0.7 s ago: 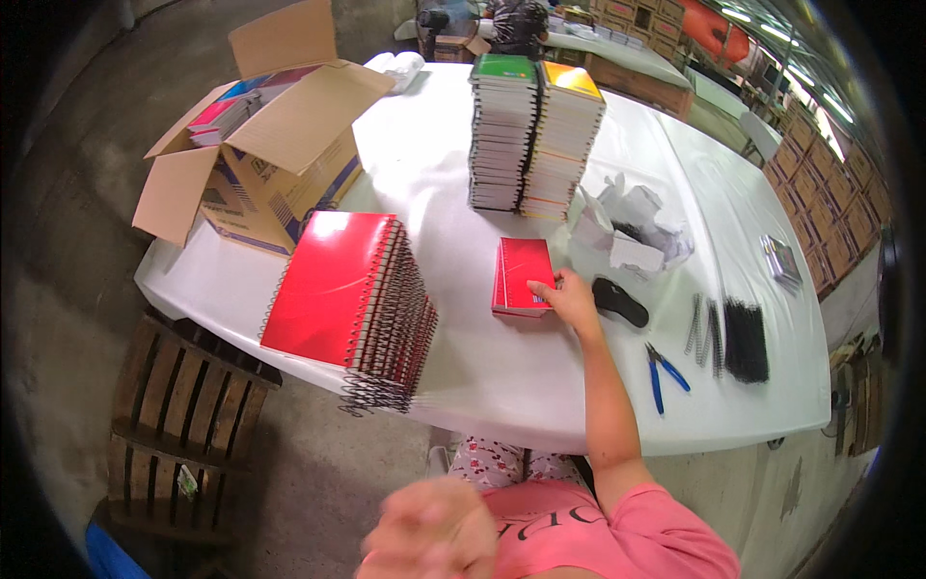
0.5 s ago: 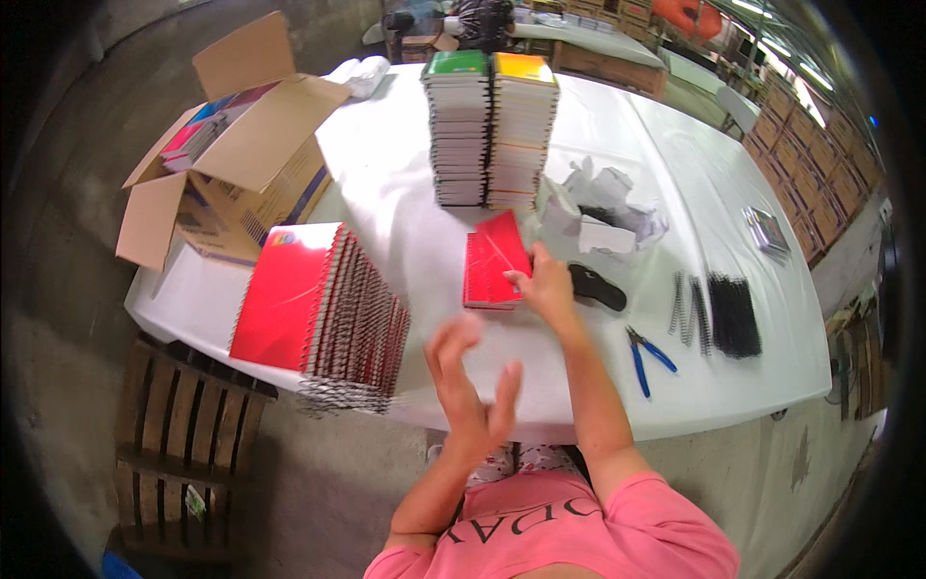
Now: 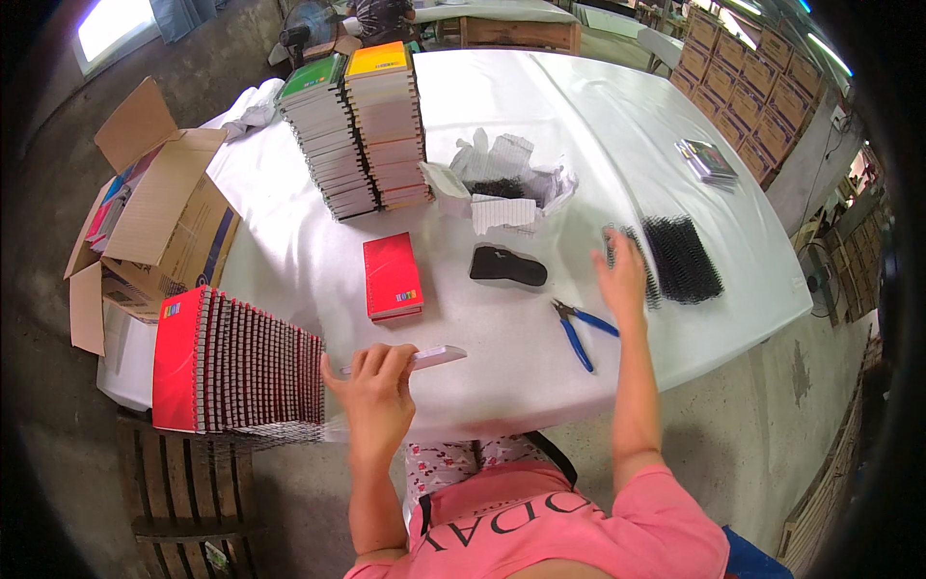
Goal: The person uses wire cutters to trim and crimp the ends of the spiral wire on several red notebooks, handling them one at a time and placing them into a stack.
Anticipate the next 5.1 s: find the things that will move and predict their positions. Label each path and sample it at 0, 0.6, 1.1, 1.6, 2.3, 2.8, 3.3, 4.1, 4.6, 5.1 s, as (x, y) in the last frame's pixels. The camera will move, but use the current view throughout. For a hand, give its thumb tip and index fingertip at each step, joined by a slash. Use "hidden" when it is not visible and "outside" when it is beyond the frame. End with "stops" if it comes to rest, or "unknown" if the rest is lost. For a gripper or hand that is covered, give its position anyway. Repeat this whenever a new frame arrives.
red notebook: (409, 362) (417, 375) (421, 374) (419, 374) (419, 374) (416, 375) (418, 377) (426, 371) (429, 380) (433, 382)
black spiral wire coil: hidden hidden (631, 242) (666, 278) (631, 292) (565, 334) (493, 368) (516, 375) (536, 386) (523, 401)
black rubber pad tool: (508, 266) (508, 266) (508, 266) (508, 266) (508, 266) (508, 266) (508, 266) (507, 266) (506, 360) (494, 380)
left hand: (406, 371)/(413, 359) (463, 365)/(432, 364) (467, 367)/(436, 360) (462, 368)/(432, 357) (462, 371)/(433, 360) (460, 371)/(432, 361) (475, 375)/(432, 361) (466, 383)/(433, 371) stops
right hand: (589, 256)/(601, 236) (647, 244)/(637, 219) (630, 236)/(631, 212) (667, 257)/(672, 252) (660, 312)/(666, 307) (547, 334)/(531, 326) (478, 380)/(465, 367) (524, 277)/(506, 255) (495, 369)/(481, 360) (484, 372)/(467, 363)

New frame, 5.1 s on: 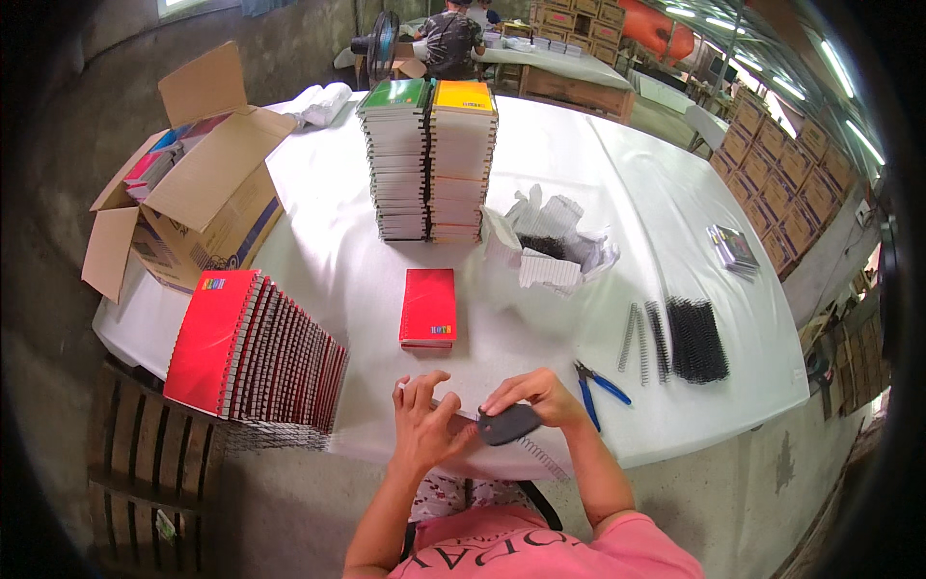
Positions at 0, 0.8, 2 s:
red notebook: (450, 415) (454, 403) (467, 402)
black spiral wire coil: (534, 449) (502, 413) (482, 395)
black rubber pad tool: (511, 424) (503, 385) (472, 356)
left hand: (476, 425)/(451, 410) (472, 412)/(442, 388) (471, 399)/(426, 371)
right hand: (503, 415)/(490, 404) (499, 397)/(480, 382) (503, 362)/(484, 347)

